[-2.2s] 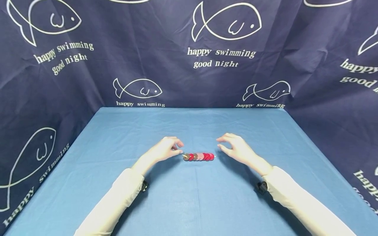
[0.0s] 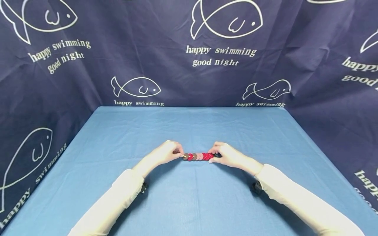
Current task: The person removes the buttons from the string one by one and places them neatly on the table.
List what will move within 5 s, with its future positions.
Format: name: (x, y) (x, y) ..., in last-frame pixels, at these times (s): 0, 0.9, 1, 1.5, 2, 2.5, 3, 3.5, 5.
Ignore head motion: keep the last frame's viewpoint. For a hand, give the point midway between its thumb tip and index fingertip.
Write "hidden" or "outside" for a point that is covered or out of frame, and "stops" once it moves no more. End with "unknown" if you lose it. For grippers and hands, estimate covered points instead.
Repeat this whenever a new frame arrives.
red button: (211, 156) (211, 154) (211, 154) (212, 153) (213, 153) (215, 153) (216, 152) (217, 152) (225, 151)
right hand: (212, 160) (213, 156) (213, 155) (215, 155) (215, 155) (217, 154) (218, 153) (220, 153) (228, 152)

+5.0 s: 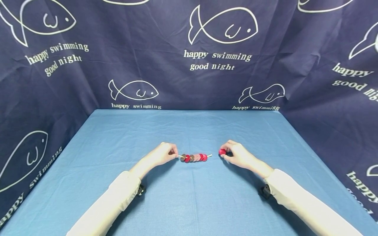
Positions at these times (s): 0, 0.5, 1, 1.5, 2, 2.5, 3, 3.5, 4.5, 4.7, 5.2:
right hand: (225, 154) (225, 155) (224, 156) (223, 157) (224, 156) (224, 156) (225, 156) (225, 152) (216, 151) (215, 151) (212, 152)

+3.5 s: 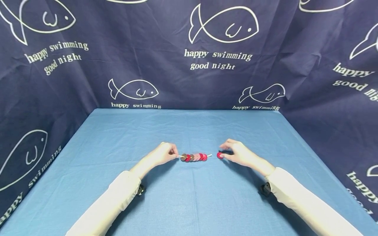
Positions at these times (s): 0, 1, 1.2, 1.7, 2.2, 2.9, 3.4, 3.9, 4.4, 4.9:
right hand: (225, 152) (216, 151) (215, 151) (211, 152) (209, 153) (206, 156) stops

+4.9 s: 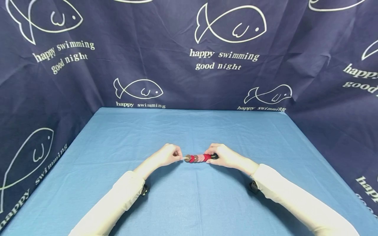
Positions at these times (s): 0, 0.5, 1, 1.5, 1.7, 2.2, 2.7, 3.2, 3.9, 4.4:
red button: (208, 157) (209, 156) (210, 155) (211, 155) (211, 155) (213, 155) (215, 155) (216, 155) (219, 155) (220, 156)
right hand: (209, 160) (210, 159) (211, 157) (212, 157) (213, 157) (215, 157) (217, 158) (219, 157) stops

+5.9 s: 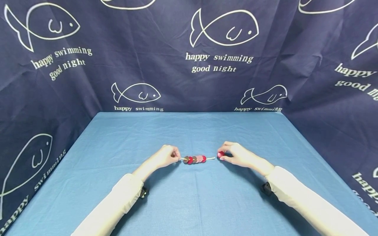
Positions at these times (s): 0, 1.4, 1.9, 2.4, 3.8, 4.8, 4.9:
red button: (221, 154) (227, 153) (231, 153) (233, 154) (231, 156) stops
right hand: (223, 156) (231, 155) (234, 154) (236, 155) (234, 158) stops

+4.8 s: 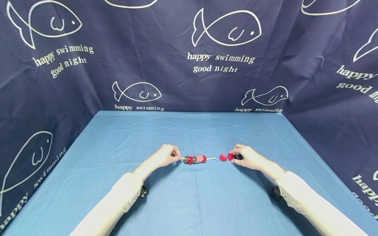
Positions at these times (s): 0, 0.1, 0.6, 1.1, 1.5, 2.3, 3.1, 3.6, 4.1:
right hand: (234, 159) (235, 159) (232, 153) (228, 151) (223, 152) (215, 152) (209, 156) (207, 158) (206, 159)

